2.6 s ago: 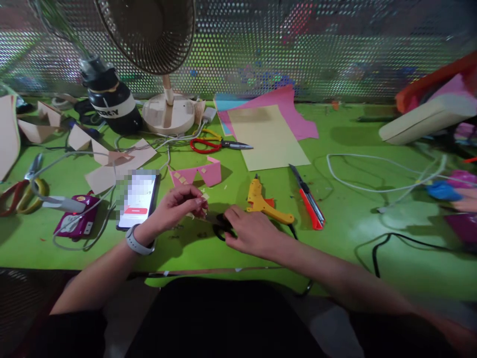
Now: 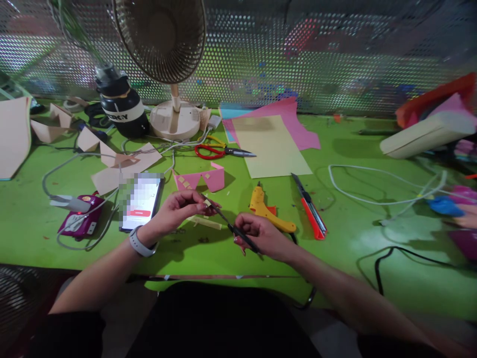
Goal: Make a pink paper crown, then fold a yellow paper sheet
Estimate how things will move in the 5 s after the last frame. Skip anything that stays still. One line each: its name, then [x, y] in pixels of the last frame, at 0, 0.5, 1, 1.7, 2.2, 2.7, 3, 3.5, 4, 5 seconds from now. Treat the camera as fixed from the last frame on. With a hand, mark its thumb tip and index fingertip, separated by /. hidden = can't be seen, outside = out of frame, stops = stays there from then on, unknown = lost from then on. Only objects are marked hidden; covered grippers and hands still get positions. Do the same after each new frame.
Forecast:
black-handled scissors: [234, 227] [226, 223] [218, 236] [218, 236] [218, 236] [218, 236] [222, 232] [225, 230] [234, 208] [230, 223]
small yellow paper piece: [207, 203] [199, 193] [204, 209] [207, 216] [206, 203] [203, 202] [204, 199] [203, 198] [202, 195] [203, 200]
left hand: [208, 207]/[204, 210] [199, 197]/[198, 198] [206, 212]/[202, 214] [205, 223]/[202, 223] [206, 209]/[203, 216] [205, 206]/[202, 214] [205, 203]/[203, 213] [204, 203]/[203, 212] [201, 199]/[202, 207] [202, 205]/[203, 214]
right hand: [229, 248]/[239, 235] [228, 234]/[234, 229] [227, 220]/[224, 221] [212, 222]/[213, 224] [209, 207]/[210, 210] [217, 219]/[217, 219] [229, 240]/[227, 229] [234, 239]/[236, 232] [237, 220]/[241, 216] [227, 241]/[234, 229]

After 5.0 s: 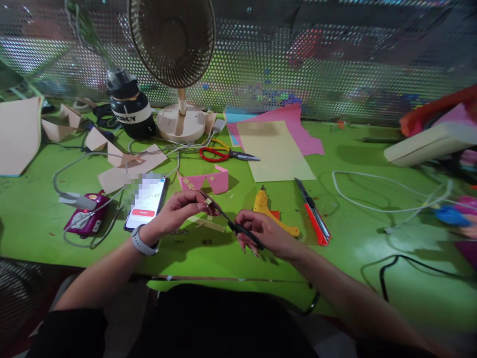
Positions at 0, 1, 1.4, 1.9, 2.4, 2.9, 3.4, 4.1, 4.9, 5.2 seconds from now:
black-handled scissors: [235, 225] [235, 225] [225, 229] [225, 236] stops
yellow hot glue gun: [267, 211] [267, 211] [267, 211] [267, 211] [267, 211] [267, 211] [268, 210] [273, 206] [254, 224] [254, 224]
small yellow paper piece: [209, 201] [206, 202] [199, 187] [216, 202] [220, 210] [220, 211] [219, 208] [216, 197] stops
left hand: [208, 206]/[208, 214] [207, 206]/[206, 213] [198, 192]/[200, 199] [215, 208]/[217, 214] [219, 214]/[220, 221] [220, 215]/[220, 217] [217, 211]/[218, 214] [217, 200]/[214, 205] [215, 204]/[216, 209] [215, 206]/[217, 209]
right hand: [232, 242]/[238, 231] [231, 237]/[240, 231] [229, 238]/[232, 231] [234, 209]/[228, 211] [225, 210]/[221, 212] [226, 212]/[223, 214] [259, 212]/[256, 205] [273, 222]/[273, 208] [243, 240]/[255, 233] [243, 239]/[256, 235]

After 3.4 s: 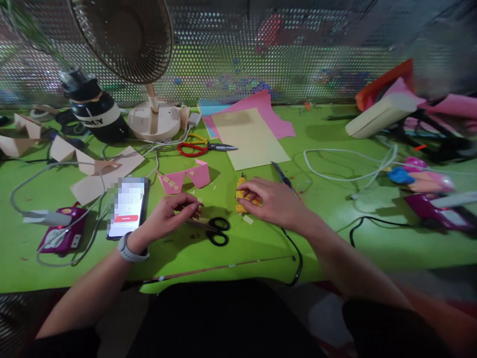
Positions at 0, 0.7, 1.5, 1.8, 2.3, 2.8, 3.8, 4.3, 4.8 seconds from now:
yellow hot glue gun: [247, 198] [252, 193] [234, 214] [233, 214] [233, 213] [233, 213] [233, 213] [234, 213] [236, 204]
small yellow paper piece: [200, 203] [195, 193] [193, 194] [194, 195] stops
left hand: [198, 207]/[201, 209] [196, 196]/[196, 201] [195, 200]/[198, 205] stops
right hand: [239, 201]/[236, 194] [254, 208]/[253, 195] [225, 231]/[236, 222] [225, 229]/[237, 223] [224, 229]/[239, 223] [224, 230]/[240, 224] [223, 229]/[240, 223] [224, 228]/[240, 221] [238, 210]/[238, 201]

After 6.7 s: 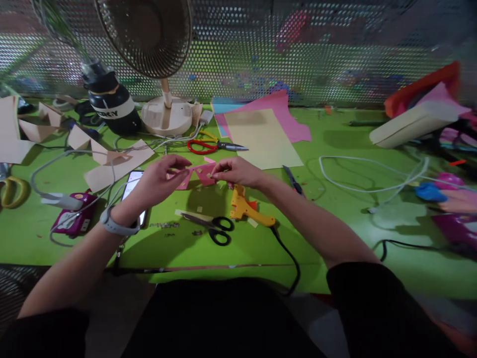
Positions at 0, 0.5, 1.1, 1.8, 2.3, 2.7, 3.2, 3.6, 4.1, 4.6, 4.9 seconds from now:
small yellow paper piece: [210, 175] [206, 172] [207, 171] [208, 172] [208, 172] hidden hidden hidden hidden [199, 178] [199, 178]
left hand: [192, 173]/[191, 166] [199, 178]/[209, 166] [200, 179]/[212, 167] [202, 179]/[212, 169] [209, 176]/[211, 169] [205, 177]/[210, 166] [205, 180]/[210, 170] [208, 179]/[208, 171] [192, 156]/[189, 144] [184, 172]/[184, 162] [185, 175]/[186, 166]
right hand: [212, 178]/[212, 179] [208, 176]/[208, 177] [211, 178]/[208, 180] [210, 177]/[208, 179] [211, 177]/[207, 179] [211, 173]/[212, 173] [206, 173]/[209, 172] [206, 175]/[207, 174] [203, 194]/[200, 192] [202, 208]/[199, 203] [203, 206]/[199, 204]

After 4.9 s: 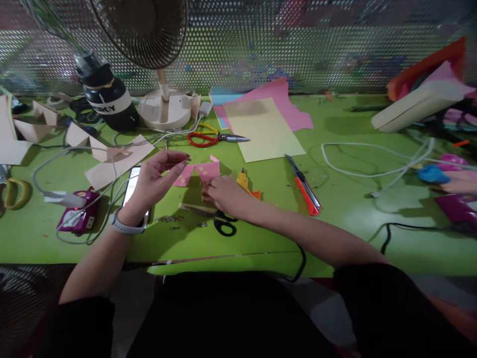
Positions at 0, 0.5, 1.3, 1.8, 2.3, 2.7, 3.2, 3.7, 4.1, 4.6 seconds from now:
black-handled scissors: [217, 219] [217, 219] [217, 219] [217, 219] [217, 219] [217, 217] [220, 218] [229, 210] [228, 199] [225, 204]
small yellow paper piece: [204, 198] [206, 187] [208, 186] [207, 187] [207, 187] [200, 175] [198, 171] [173, 153] [193, 169] [198, 181]
left hand: [187, 166]/[187, 158] [207, 196]/[208, 194] [211, 194]/[211, 198] [209, 195]/[210, 199] [209, 193]/[208, 197] [201, 181]/[201, 186] [199, 178]/[200, 183] [177, 160]/[182, 164] [196, 179]/[199, 183] [200, 187]/[204, 191]
right hand: [206, 199]/[201, 197] [210, 186]/[208, 188] [210, 191]/[208, 188] [209, 191]/[210, 187] [210, 189]/[213, 193] [227, 227]/[226, 216] [232, 227]/[230, 219] [230, 220]/[235, 211] [223, 220]/[230, 206] [219, 224]/[229, 212]

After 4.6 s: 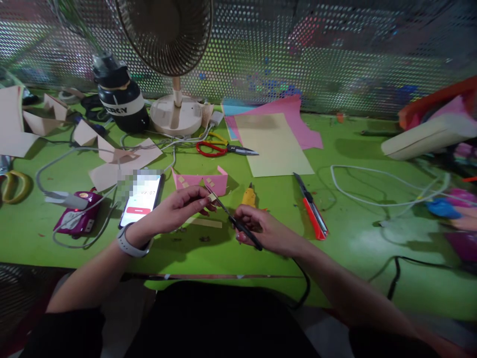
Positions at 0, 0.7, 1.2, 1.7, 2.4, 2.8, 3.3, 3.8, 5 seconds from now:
black-handled scissors: [235, 222] [234, 221] [235, 220] [226, 229] [217, 238] [217, 238] [217, 238] [218, 238] [236, 225]
small yellow paper piece: [212, 198] [211, 198] [210, 198] [205, 184] [213, 196] [216, 200] [216, 205] [211, 194] [210, 196]
left hand: [211, 202]/[213, 205] [210, 202]/[213, 206] [210, 201]/[213, 205] [202, 192]/[207, 191] [215, 203]/[216, 205] [218, 208]/[219, 209] [218, 215]/[216, 214] [213, 200]/[210, 200] [208, 200]/[207, 201]
right hand: [227, 242]/[236, 229] [226, 238]/[239, 231] [227, 235]/[238, 228] [232, 236]/[234, 227] [220, 198]/[222, 198] [217, 198]/[221, 202] [217, 206]/[222, 208] [230, 250]/[228, 239] [226, 246]/[236, 231]

